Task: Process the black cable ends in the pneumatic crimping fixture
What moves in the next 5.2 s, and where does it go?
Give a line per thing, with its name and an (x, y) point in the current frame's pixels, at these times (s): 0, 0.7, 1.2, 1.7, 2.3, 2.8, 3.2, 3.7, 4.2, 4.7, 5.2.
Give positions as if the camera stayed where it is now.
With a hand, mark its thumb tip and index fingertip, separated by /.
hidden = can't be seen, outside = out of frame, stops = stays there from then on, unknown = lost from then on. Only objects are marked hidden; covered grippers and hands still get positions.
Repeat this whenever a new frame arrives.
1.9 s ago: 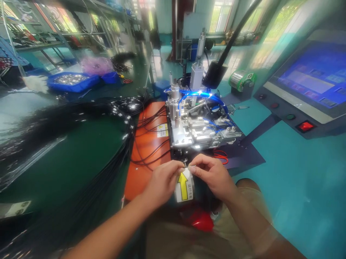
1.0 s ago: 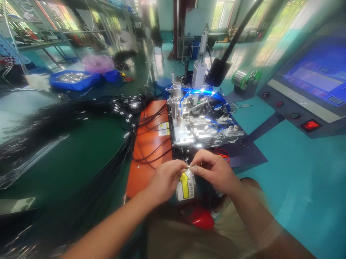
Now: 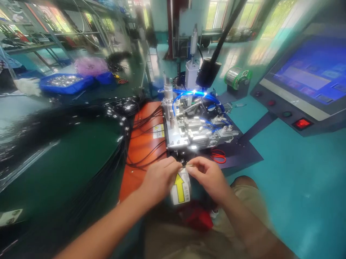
black cable: (184, 167) (180, 163) (180, 163) (180, 164) (182, 165) (182, 165) (182, 165) (181, 162) (179, 161) stops
left hand: (176, 170)/(180, 172) (177, 166)/(179, 169) (176, 165)/(179, 168) (177, 168)/(180, 169) (177, 170)/(181, 171) (177, 170)/(180, 171) (178, 169)/(180, 170) (173, 166)/(180, 164) (171, 162)/(176, 163) stops
right hand: (187, 168)/(187, 168) (187, 160)/(188, 165) (183, 162)/(185, 164) (182, 160)/(185, 165) (191, 161)/(191, 166) (187, 167)/(188, 165) (188, 160)/(190, 167) (187, 158)/(189, 165) stops

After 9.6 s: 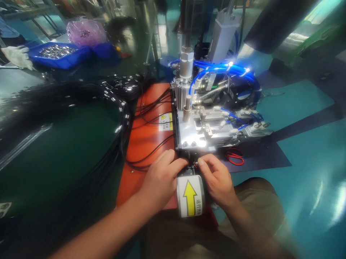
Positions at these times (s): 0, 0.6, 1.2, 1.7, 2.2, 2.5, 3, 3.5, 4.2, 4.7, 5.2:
right hand: (200, 161)/(199, 167) (200, 160)/(199, 167) (200, 161)/(199, 167) (200, 161)/(198, 167) (199, 161)/(198, 167) (200, 161)/(198, 167) (200, 160)/(198, 167) (197, 170)/(195, 172) (200, 167)/(200, 172) (200, 165)/(200, 171) (202, 166)/(194, 161)

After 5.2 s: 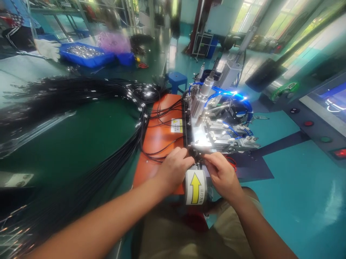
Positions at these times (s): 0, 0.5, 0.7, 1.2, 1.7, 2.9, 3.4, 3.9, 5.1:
black cable: (196, 162) (197, 163) (196, 163) (194, 162) (189, 162) (188, 162) (187, 162) (157, 157) (157, 157)
black cable: hidden hidden hidden hidden hidden hidden hidden (133, 159) (210, 176)
left hand: (188, 162)/(192, 165) (188, 163)/(191, 165) (187, 162)/(191, 165) (180, 164)/(190, 164) (181, 162)/(186, 165) (179, 162)/(187, 165) (181, 163)/(188, 166) (133, 152)/(121, 153) (207, 182)/(211, 175)
right hand: (207, 162)/(200, 158) (207, 162)/(201, 162) (205, 161)/(201, 164) (204, 159)/(202, 166) (204, 160)/(202, 165) (204, 159)/(201, 165) (207, 160)/(204, 167) (183, 206)/(181, 212) (216, 177)/(211, 175)

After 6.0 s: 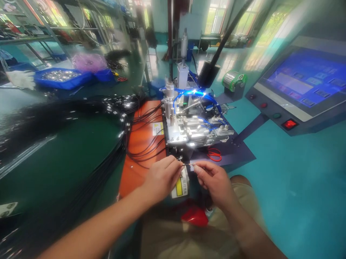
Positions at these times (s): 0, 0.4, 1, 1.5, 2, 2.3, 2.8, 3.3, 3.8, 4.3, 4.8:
black cable: (185, 165) (186, 165) (185, 164) (184, 163) (183, 161) (184, 163) (183, 163) (182, 161) (180, 160) (179, 159) (178, 158)
left hand: (182, 169)/(182, 170) (181, 168)/(180, 171) (180, 168)/(180, 171) (180, 168)/(180, 170) (179, 166)/(180, 171) (179, 168)/(181, 171) (179, 168)/(180, 171) (178, 168)/(179, 174) (174, 165)/(178, 166) (173, 164)/(177, 164) (174, 162)/(177, 162)
right hand: (195, 167)/(192, 168) (195, 163)/(193, 170) (193, 163)/(190, 167) (190, 163)/(189, 165) (187, 160)/(186, 165) (189, 164)/(188, 165) (187, 162)/(187, 165) (184, 159)/(185, 162) (188, 156)/(187, 162) (187, 153)/(187, 161) (185, 153)/(186, 161)

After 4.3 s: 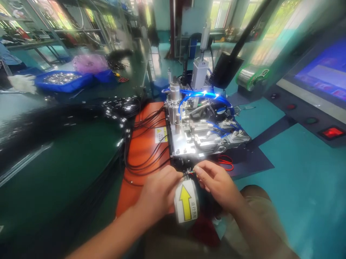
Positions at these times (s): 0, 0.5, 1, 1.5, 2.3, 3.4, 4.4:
left hand: (179, 181)/(184, 181) (180, 179)/(184, 178) (175, 175)/(184, 174) (176, 176)/(183, 175) (175, 175)/(183, 174) (176, 172)/(183, 175) (174, 175)/(182, 175)

